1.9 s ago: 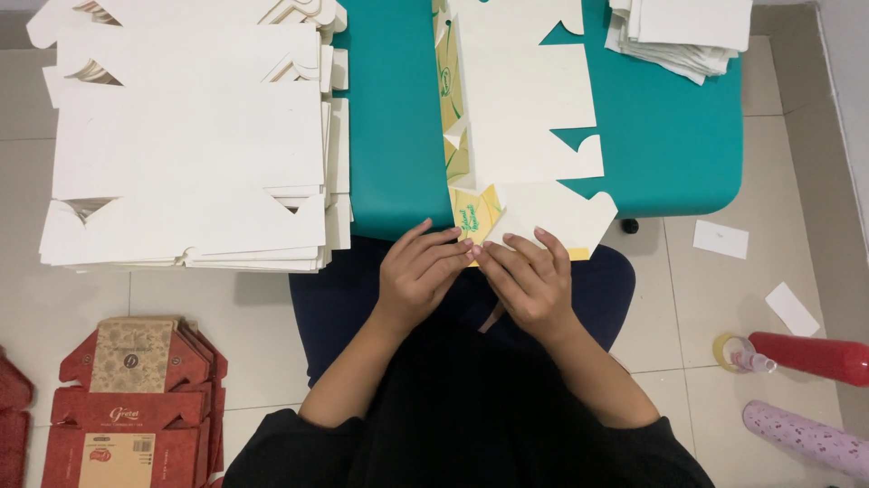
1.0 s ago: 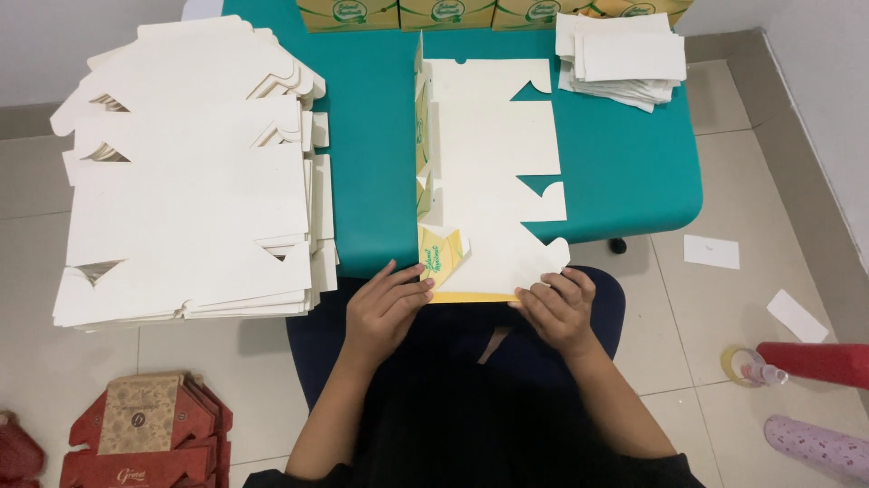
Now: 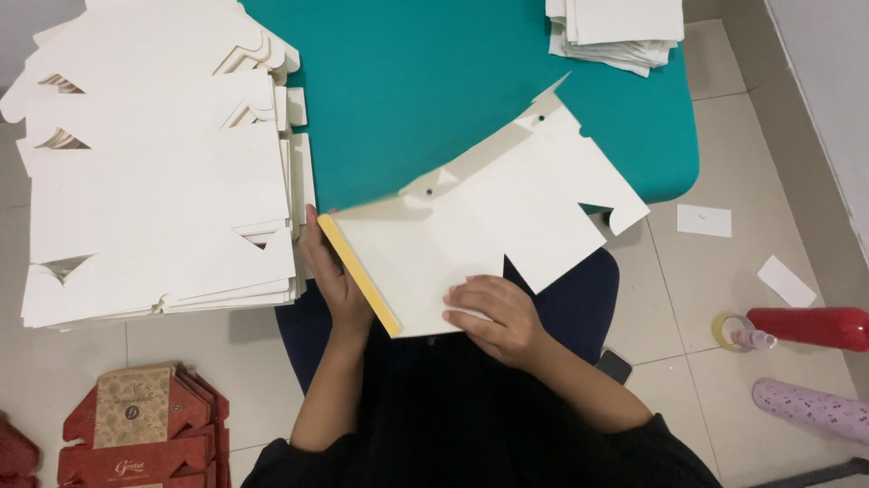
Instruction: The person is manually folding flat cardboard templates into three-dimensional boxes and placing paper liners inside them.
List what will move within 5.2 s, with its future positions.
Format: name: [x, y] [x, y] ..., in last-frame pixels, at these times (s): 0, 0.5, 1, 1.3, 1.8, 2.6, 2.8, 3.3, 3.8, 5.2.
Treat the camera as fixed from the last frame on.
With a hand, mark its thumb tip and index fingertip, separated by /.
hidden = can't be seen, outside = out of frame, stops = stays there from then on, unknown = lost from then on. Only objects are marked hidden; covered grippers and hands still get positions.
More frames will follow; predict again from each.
yellow and white cardboard snack box: [482, 224] [506, 149] [509, 151] [507, 152] [507, 154] [508, 149] [510, 149] [505, 147] [509, 146] [512, 143]
left hand: [346, 247]/[312, 210] [403, 241]/[370, 203] [410, 244]/[383, 204] [423, 250]/[396, 206] [434, 251]/[410, 204] [452, 243]/[442, 197] [459, 238]/[449, 199] [469, 244]/[466, 191] [471, 243]/[472, 190] [474, 237]/[469, 190]
right hand: [453, 319]/[441, 313] [435, 212]/[431, 165] [410, 206]/[400, 193] [423, 223]/[412, 208] [440, 225]/[424, 200] [492, 250]/[464, 209] [502, 234]/[493, 197] [480, 195]/[494, 179] [481, 214]/[485, 191] [550, 228]/[541, 192]

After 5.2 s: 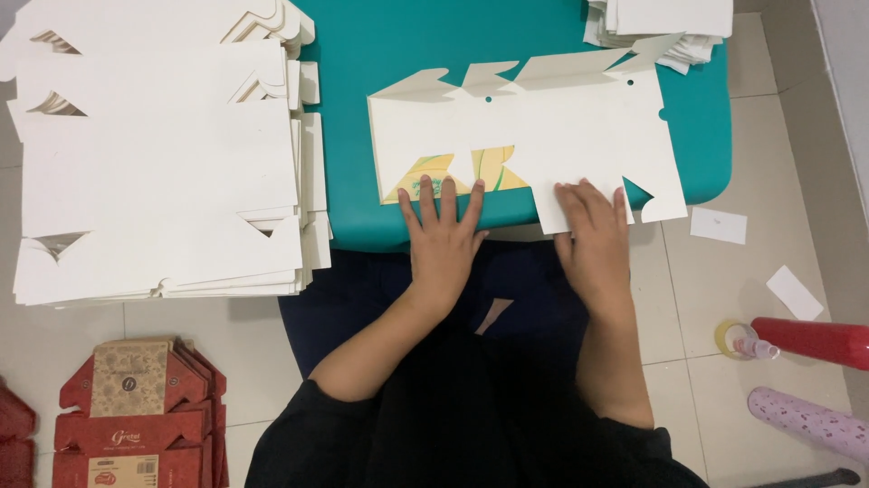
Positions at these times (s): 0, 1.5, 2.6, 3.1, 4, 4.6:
yellow and white cardboard snack box: [530, 133] [480, 141] [471, 144] [477, 140] [473, 120] [459, 76]
left hand: [481, 231]/[480, 182] [500, 249]/[489, 195] [501, 243]/[512, 190] [502, 246]/[515, 193] [506, 234]/[477, 182] [513, 134]/[507, 110]
right hand: [564, 227]/[557, 189] [536, 201]/[531, 188] [606, 218]/[608, 195] [604, 179]/[635, 149] [571, 163]/[576, 149] [563, 119]/[562, 111]

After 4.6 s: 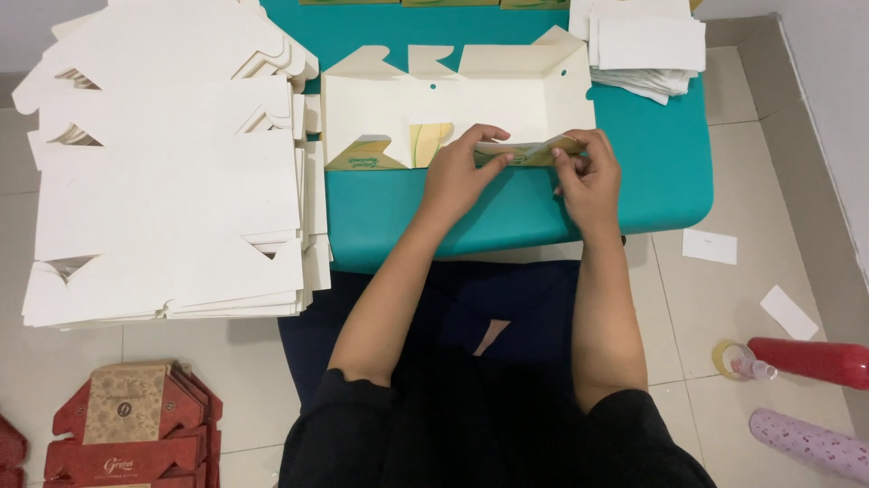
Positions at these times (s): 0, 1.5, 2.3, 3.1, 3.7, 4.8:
yellow and white cardboard snack box: [462, 106] [439, 108] [465, 94] [471, 97] [475, 122] [493, 90]
left hand: [513, 161]/[507, 138] [422, 174]/[403, 140] [483, 134]/[485, 135] [496, 136]/[502, 130] [427, 144]/[433, 153] [447, 174]/[449, 150]
right hand: [561, 148]/[560, 140] [533, 145]/[522, 125] [534, 144]/[521, 137] [545, 145]/[521, 127] [598, 140]/[589, 122] [494, 155]/[485, 149]

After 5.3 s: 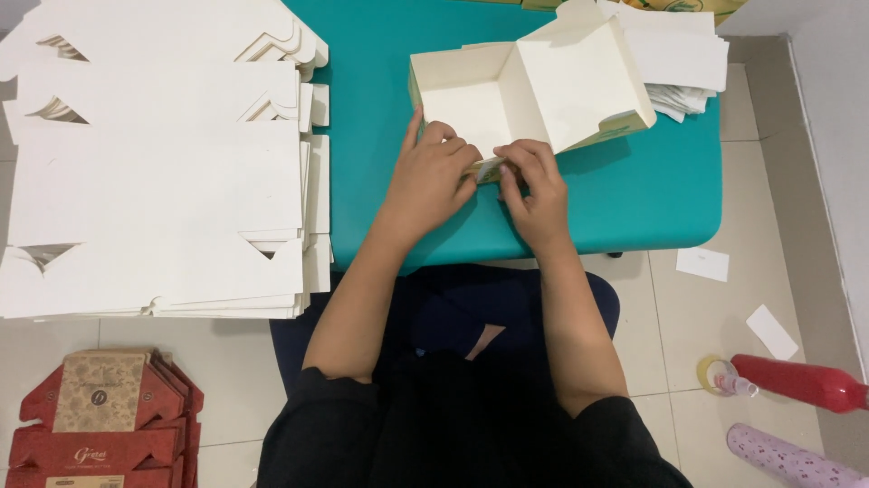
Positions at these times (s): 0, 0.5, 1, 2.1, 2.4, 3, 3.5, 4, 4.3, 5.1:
yellow and white cardboard snack box: [523, 98] [526, 96] [522, 98] [519, 95] [523, 94] [456, 125] [485, 117] [490, 106] stops
white paper napkin liner: [678, 60] [678, 60] [678, 60] [678, 60] [678, 60] [678, 60] [678, 60] [688, 48] [687, 48] [699, 47]
left hand: [472, 178]/[475, 166] [472, 171]/[490, 153] [471, 170]/[482, 160] [475, 172]/[476, 157] [480, 176]/[477, 163] [407, 167]/[384, 124] [479, 205]/[447, 131] [489, 212]/[446, 114] [483, 204]/[447, 117] [472, 191]/[434, 116]
right hand: [506, 163]/[496, 150] [536, 160]/[528, 119] [522, 163]/[500, 129] [515, 168]/[491, 138] [512, 170]/[491, 141] [462, 230]/[499, 173] [527, 192]/[539, 179] [658, 87]/[681, 42] [648, 80]/[664, 49] [664, 77]/[665, 64]

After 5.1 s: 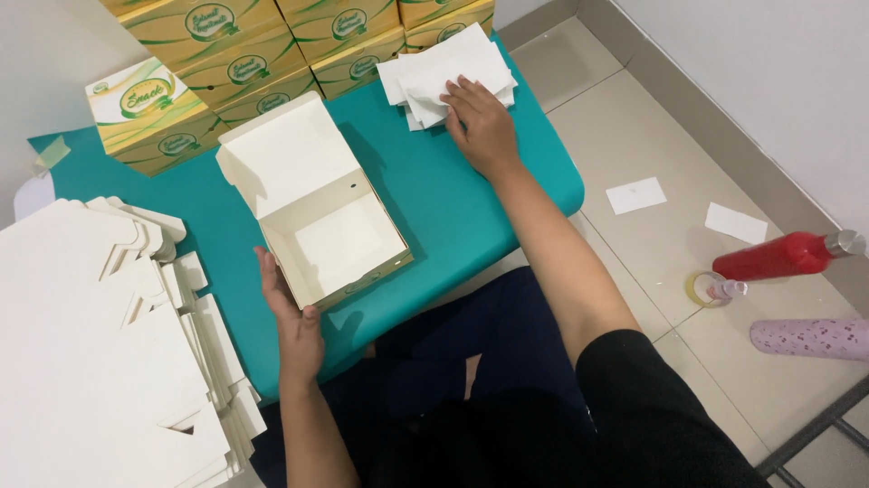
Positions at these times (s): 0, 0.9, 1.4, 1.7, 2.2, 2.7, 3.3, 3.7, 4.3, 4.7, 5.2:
yellow and white cardboard snack box: [315, 210] [315, 210] [315, 210] [315, 210] [315, 210] [324, 218] [348, 161] [350, 170] [349, 176] stops
white paper napkin liner: [459, 73] [334, 226] [302, 275] [322, 270] [326, 269] [322, 216] stops
left hand: [312, 308]/[265, 255] [271, 328]/[265, 268] [259, 320]/[252, 273] [252, 322]/[247, 274] [252, 323]/[249, 275] [200, 257]/[249, 224] [281, 178]/[266, 145] [285, 186]/[255, 143] [289, 191]/[261, 152] [283, 192]/[260, 154] [290, 190]/[255, 153]
right hand: [449, 109]/[444, 98] [430, 193]/[379, 132] [315, 253]/[320, 242] [324, 262]/[324, 253] [332, 240]/[332, 234] [345, 135]/[346, 131] [392, 159]/[362, 101] [394, 163]/[372, 111] [399, 172]/[366, 117] [403, 173]/[370, 119] [397, 176]/[357, 127]

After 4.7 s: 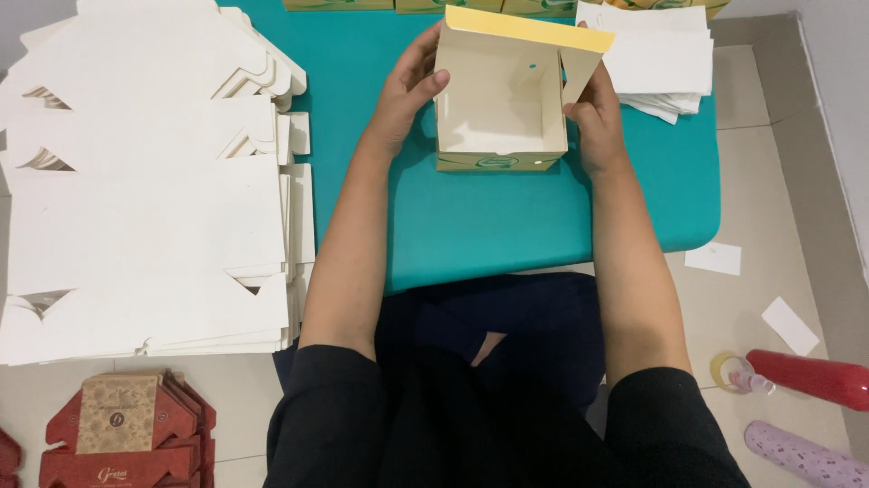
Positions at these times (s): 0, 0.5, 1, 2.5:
left hand: [450, 80]/[442, 26] [453, 82]/[446, 21] [445, 71]/[451, 54] [448, 100]/[420, 22]
right hand: [571, 121]/[573, 45] [563, 121]/[562, 47] [607, 85]/[543, 59] [558, 94]/[580, 32]

